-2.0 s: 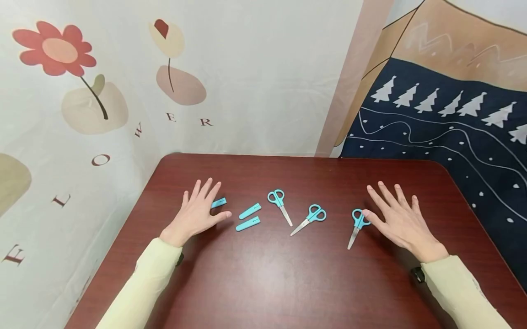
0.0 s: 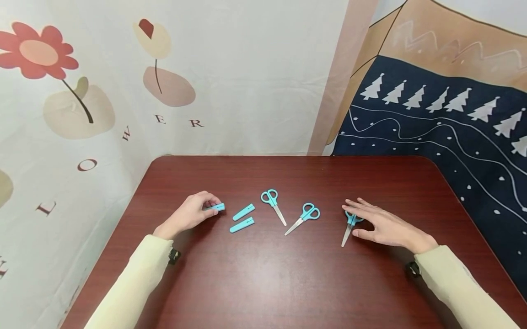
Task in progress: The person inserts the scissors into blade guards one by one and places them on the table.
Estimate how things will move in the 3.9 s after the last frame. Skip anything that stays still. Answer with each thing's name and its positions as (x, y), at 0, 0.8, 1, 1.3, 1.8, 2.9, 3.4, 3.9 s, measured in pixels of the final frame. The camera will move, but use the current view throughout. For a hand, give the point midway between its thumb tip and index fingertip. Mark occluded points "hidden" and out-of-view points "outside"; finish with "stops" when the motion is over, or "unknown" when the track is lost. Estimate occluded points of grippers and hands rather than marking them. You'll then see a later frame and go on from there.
blue-handled scissors: (351, 224) (350, 229) (349, 231) (349, 233) (350, 235) (337, 221) (326, 220) (318, 218)
blue blade guard: (216, 208) (224, 211) (226, 212) (228, 213) (230, 215) (244, 213) (251, 215) (259, 217)
left hand: (211, 210) (221, 212) (224, 213) (227, 215) (228, 216) (243, 214) (251, 217) (258, 219)
right hand: (341, 221) (346, 228) (344, 229) (342, 234) (343, 238) (331, 224) (320, 225) (312, 223)

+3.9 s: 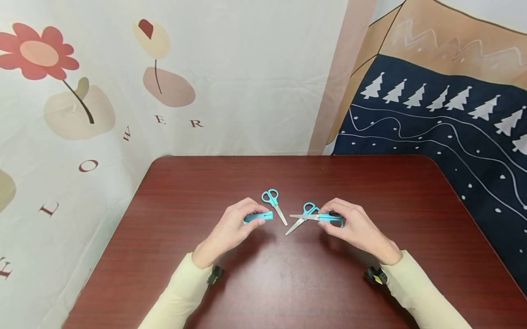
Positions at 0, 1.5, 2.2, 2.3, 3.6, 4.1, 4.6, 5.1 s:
blue-handled scissors: (319, 218) (306, 217) (303, 218) (303, 218) (299, 220) stops
blue blade guard: (259, 217) (270, 217) (272, 217) (273, 217) (277, 219) stops
left hand: (259, 219) (268, 219) (271, 220) (271, 220) (275, 222) stops
right hand: (313, 222) (301, 222) (298, 222) (297, 222) (293, 224) stops

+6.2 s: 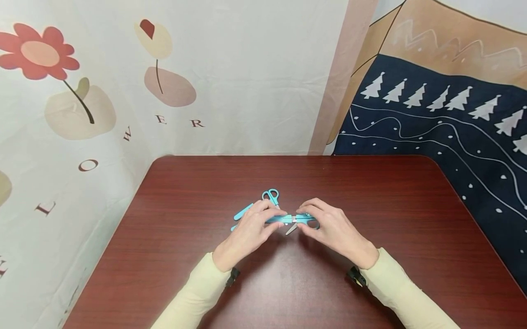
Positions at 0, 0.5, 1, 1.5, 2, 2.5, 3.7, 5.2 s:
blue-handled scissors: (299, 218) (299, 219) (298, 220) (297, 220) (297, 220) (297, 221) (297, 220) (246, 198)
blue blade guard: (280, 219) (280, 219) (280, 220) (280, 220) (280, 220) (281, 222) (280, 220) (232, 199)
left hand: (278, 222) (278, 222) (278, 222) (278, 223) (280, 223) (282, 224) (280, 224) (231, 200)

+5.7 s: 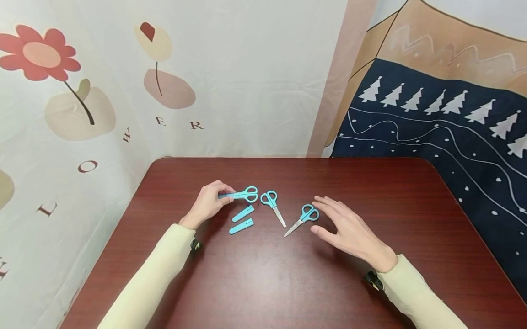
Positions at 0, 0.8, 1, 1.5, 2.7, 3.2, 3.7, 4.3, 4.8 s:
blue-handled scissors: (303, 218) (303, 218) (303, 218) (303, 218) (302, 220) (301, 221) (302, 221) (315, 216) (319, 219)
left hand: (226, 197) (228, 197) (228, 197) (228, 194) (223, 211) (227, 219) (233, 222) (239, 226) (240, 231)
right hand: (305, 217) (304, 217) (304, 217) (302, 216) (294, 219) (295, 222) (299, 224) (310, 220) (314, 222)

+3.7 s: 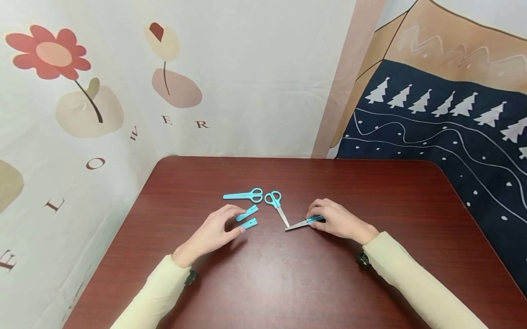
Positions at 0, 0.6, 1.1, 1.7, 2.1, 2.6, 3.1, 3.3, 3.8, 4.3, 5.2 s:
blue-handled scissors: (306, 222) (320, 217) (323, 220) (324, 219) (323, 221) (320, 223) (316, 225) (314, 225) (310, 225) (308, 225) (305, 227)
blue blade guard: (246, 225) (246, 226) (245, 229) (246, 231) (244, 236) (249, 231) (257, 229) (259, 228) (264, 227) (267, 226) (273, 227)
left hand: (238, 222) (243, 226) (243, 230) (243, 234) (242, 238) (248, 233) (256, 232) (258, 230) (263, 229) (267, 228) (273, 231)
right hand: (303, 224) (314, 220) (318, 223) (319, 223) (318, 224) (315, 228) (311, 229) (310, 229) (306, 229) (305, 229) (301, 230)

